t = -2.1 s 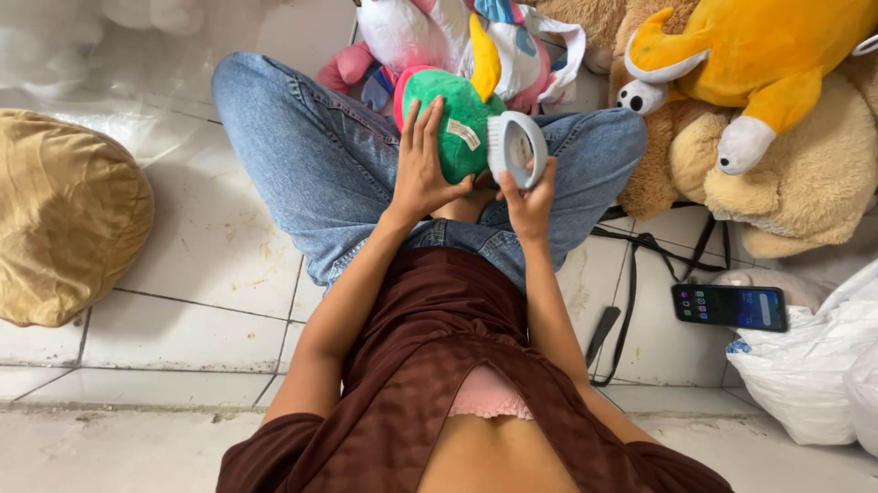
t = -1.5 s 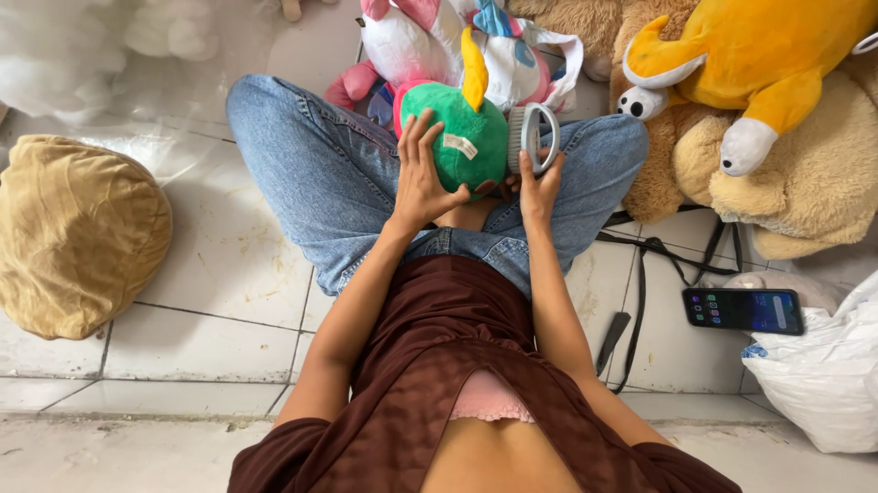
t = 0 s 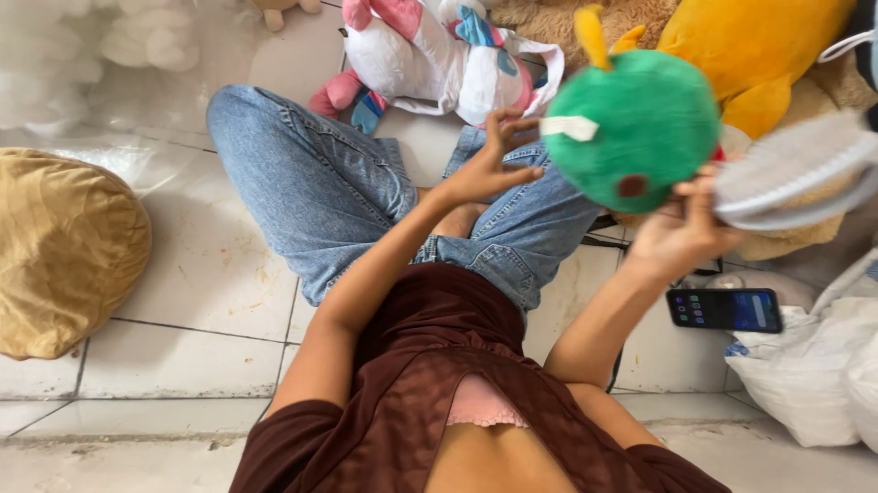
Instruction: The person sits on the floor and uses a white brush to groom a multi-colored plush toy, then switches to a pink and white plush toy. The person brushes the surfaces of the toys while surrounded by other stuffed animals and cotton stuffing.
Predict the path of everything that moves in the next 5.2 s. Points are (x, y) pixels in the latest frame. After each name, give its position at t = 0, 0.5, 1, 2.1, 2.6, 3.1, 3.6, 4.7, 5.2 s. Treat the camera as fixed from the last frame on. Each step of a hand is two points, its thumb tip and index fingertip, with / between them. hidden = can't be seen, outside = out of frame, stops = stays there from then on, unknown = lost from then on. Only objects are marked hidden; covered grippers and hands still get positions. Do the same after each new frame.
green and pink plush toy: (631, 130) (681, 19) outside (665, 27) stops
white scrub brush: (796, 175) hidden hidden hidden (531, 92) (484, 210) (475, 185) (453, 181) (454, 193)
pink and white plush toy: (439, 62) (452, 70) (449, 72) (464, 83) (438, 146) (405, 190) (401, 189) (375, 190) (368, 185)
left hand: (539, 171)/(517, 119) (528, 140)/(533, 71) (506, 120)/(518, 107) (448, 107)/(414, 52) (400, 198)/(352, 132) (333, 237)/(299, 205) (428, 272)/(377, 185) (372, 272)/(392, 266) (397, 216)/(405, 205)

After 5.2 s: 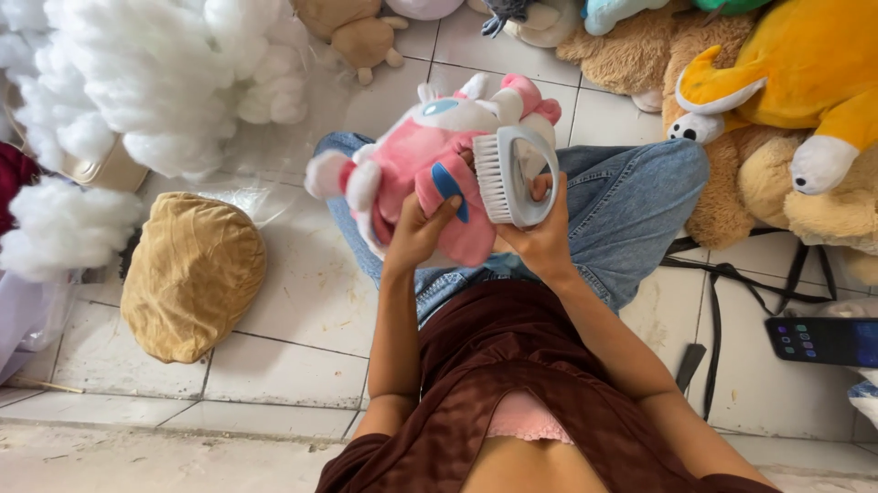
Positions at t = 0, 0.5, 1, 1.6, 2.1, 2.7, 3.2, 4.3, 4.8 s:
white scrub brush: (516, 177) (511, 176) (495, 168) (529, 136) (553, 143) (536, 176) (529, 188) (548, 172) (541, 168)
pink and white plush toy: (436, 171) (430, 154) (434, 149) (437, 149) (433, 153) (426, 151) (421, 148) (433, 147) (434, 149)
left hand: (463, 196)/(470, 186) (471, 212)/(460, 182) (486, 216)/(474, 174) (488, 217)/(474, 174) (483, 216)/(469, 170) (489, 210)/(473, 169) (489, 209)/(471, 162) stops
right hand: (493, 216)/(544, 202) (502, 204)/(526, 188) (486, 194)/(520, 181) (511, 162)/(542, 151) (528, 166)/(554, 164) (521, 202)/(540, 179) (518, 214)/(540, 198) (530, 195)/(557, 183) (519, 193)/(547, 192)

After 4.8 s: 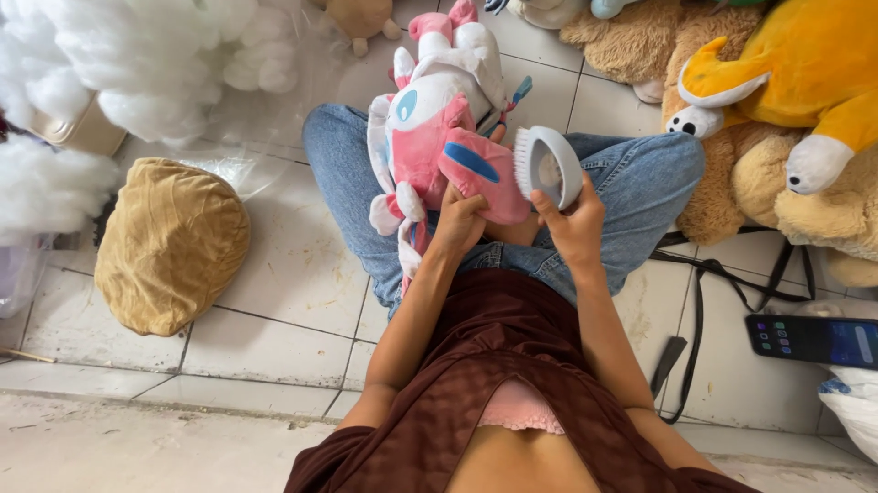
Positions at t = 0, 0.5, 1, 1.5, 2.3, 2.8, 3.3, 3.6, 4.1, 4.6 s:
white scrub brush: (547, 167) (551, 153) (528, 162) (490, 157) (540, 65) (519, 79) (540, 64) (551, 53) (563, 20) (582, 16)
pink and white plush toy: (436, 140) (434, 142) (433, 141) (430, 134) (437, 90) (444, 75) (450, 46) (450, 24) (447, 34) (449, 35)
left hand: (495, 208)/(479, 155) (494, 208)/(477, 154) (487, 213)/(472, 163) (492, 211)/(478, 159) (487, 142)/(495, 103) (500, 136)/(505, 85) (524, 100)/(508, 38) (525, 52)/(504, 9) (517, 65)/(501, 20) (518, 79)/(501, 41)
right hand: (523, 192)/(551, 192) (527, 179)/(554, 178) (510, 188)/(537, 183) (489, 179)/(523, 165) (526, 107)/(558, 90) (516, 99)/(553, 74) (529, 91)/(554, 94) (542, 71)/(568, 76) (544, 38)/(572, 50) (572, 34)/(587, 55)

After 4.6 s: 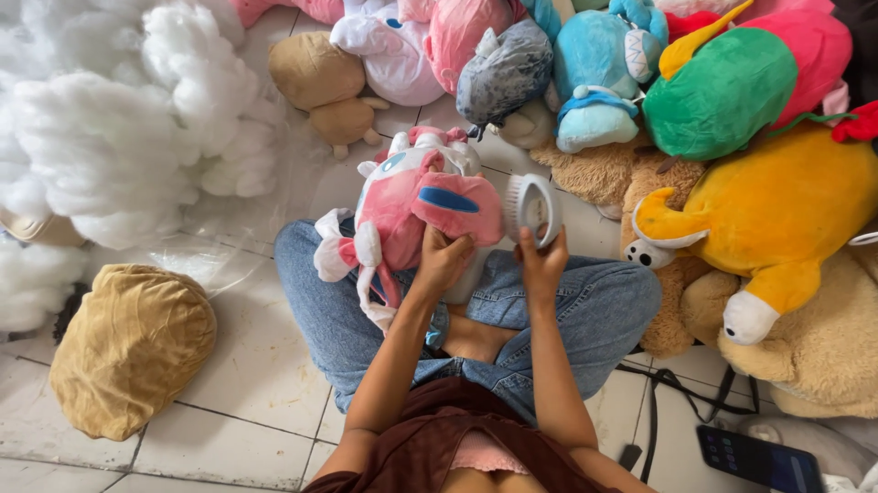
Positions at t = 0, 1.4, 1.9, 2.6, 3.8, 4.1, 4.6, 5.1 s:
white scrub brush: (532, 210) (509, 260) (542, 233) (511, 187) (508, 218) (505, 195) (523, 192) (519, 200)
pink and white plush toy: (414, 199) (415, 200) (443, 255) (445, 245) (441, 246) (442, 236) stops
left hand: (477, 240)/(462, 208) (444, 274)/(460, 249) (484, 302)/(499, 206) (415, 182)/(475, 175) (416, 179)/(473, 171) (411, 170)/(468, 155) (405, 165)/(461, 148) (402, 172)/(451, 150)
right hand: (522, 227)/(537, 239) (536, 280)/(496, 255) (588, 252)/(520, 220) (493, 218)/(525, 192) (491, 250)/(521, 210) (483, 225)/(518, 197) (504, 219)/(540, 193) (499, 223)/(529, 199)

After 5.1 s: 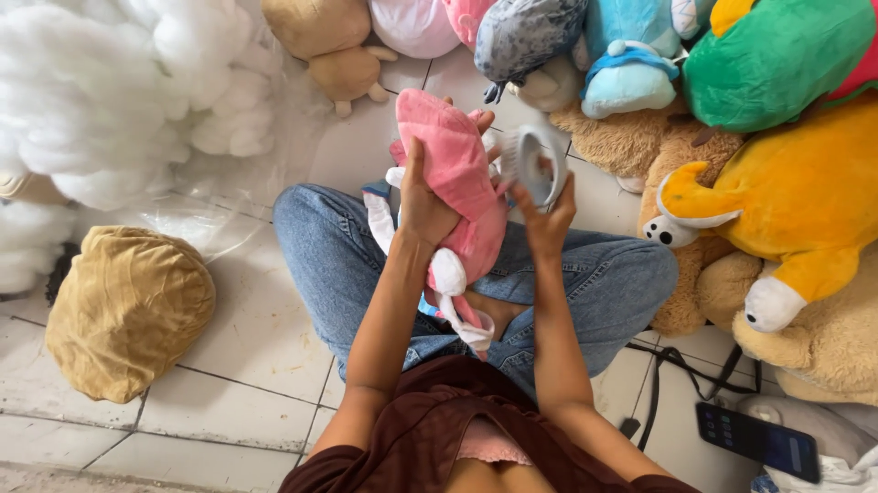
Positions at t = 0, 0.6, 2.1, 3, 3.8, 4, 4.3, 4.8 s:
white scrub brush: (535, 167) (550, 143) (567, 144) (492, 176) (531, 152) (500, 177) (535, 101) (521, 131)
pink and white plush toy: (450, 205) (454, 215) (454, 224) (453, 224) (454, 223) (451, 228) (458, 220) (457, 217)
left hand: (409, 132)/(463, 108) (429, 136)/(493, 134) (453, 162)/(511, 176) (435, 153)/(486, 148) (449, 150)/(498, 161) (463, 150)/(507, 151) (467, 155)/(511, 160) (456, 145)/(494, 145)
right hand: (512, 192)/(545, 167) (524, 172)/(564, 146) (537, 170)/(575, 142) (478, 204)/(509, 175) (513, 177)/(542, 150) (481, 204)/(518, 171) (508, 131)/(545, 104) (496, 160)/(531, 134)

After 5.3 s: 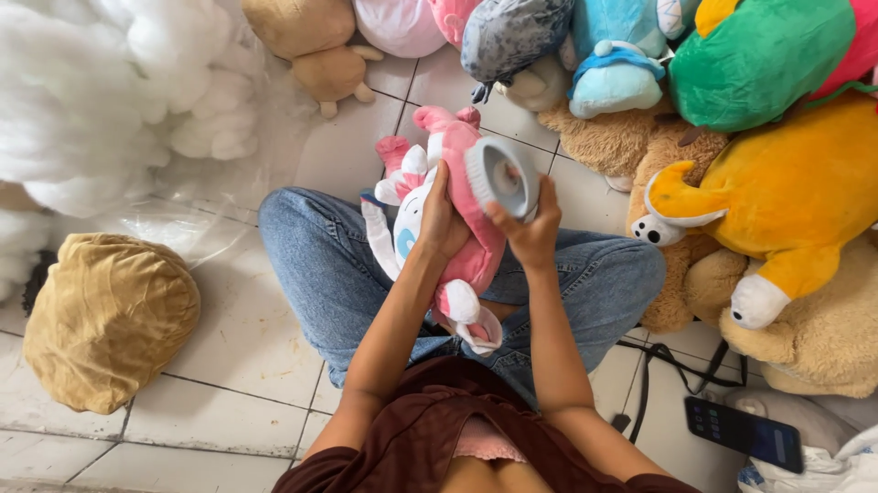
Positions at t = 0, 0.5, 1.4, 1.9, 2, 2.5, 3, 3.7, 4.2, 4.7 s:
white scrub brush: (501, 178) (508, 187) (534, 182) (529, 179) (483, 204) (492, 127) (489, 193) (501, 189) (503, 209) (532, 129)
left hand: (444, 149)/(484, 147) (458, 152)/(497, 151) (450, 154)/(487, 158) (454, 160)/(489, 159) (453, 158)/(491, 158) (498, 214)/(486, 168) (491, 210)/(486, 163) (497, 212)/(506, 169) (480, 213)/(474, 182) (496, 178)/(502, 193)
right hand: (483, 205)/(520, 175) (490, 215)/(527, 183) (515, 205)/(550, 175) (504, 205)/(544, 173) (477, 231)/(521, 193) (471, 159)/(519, 121) (474, 223)/(514, 181) (482, 216)/(533, 182) (491, 234)/(535, 194) (515, 159)/(551, 120)

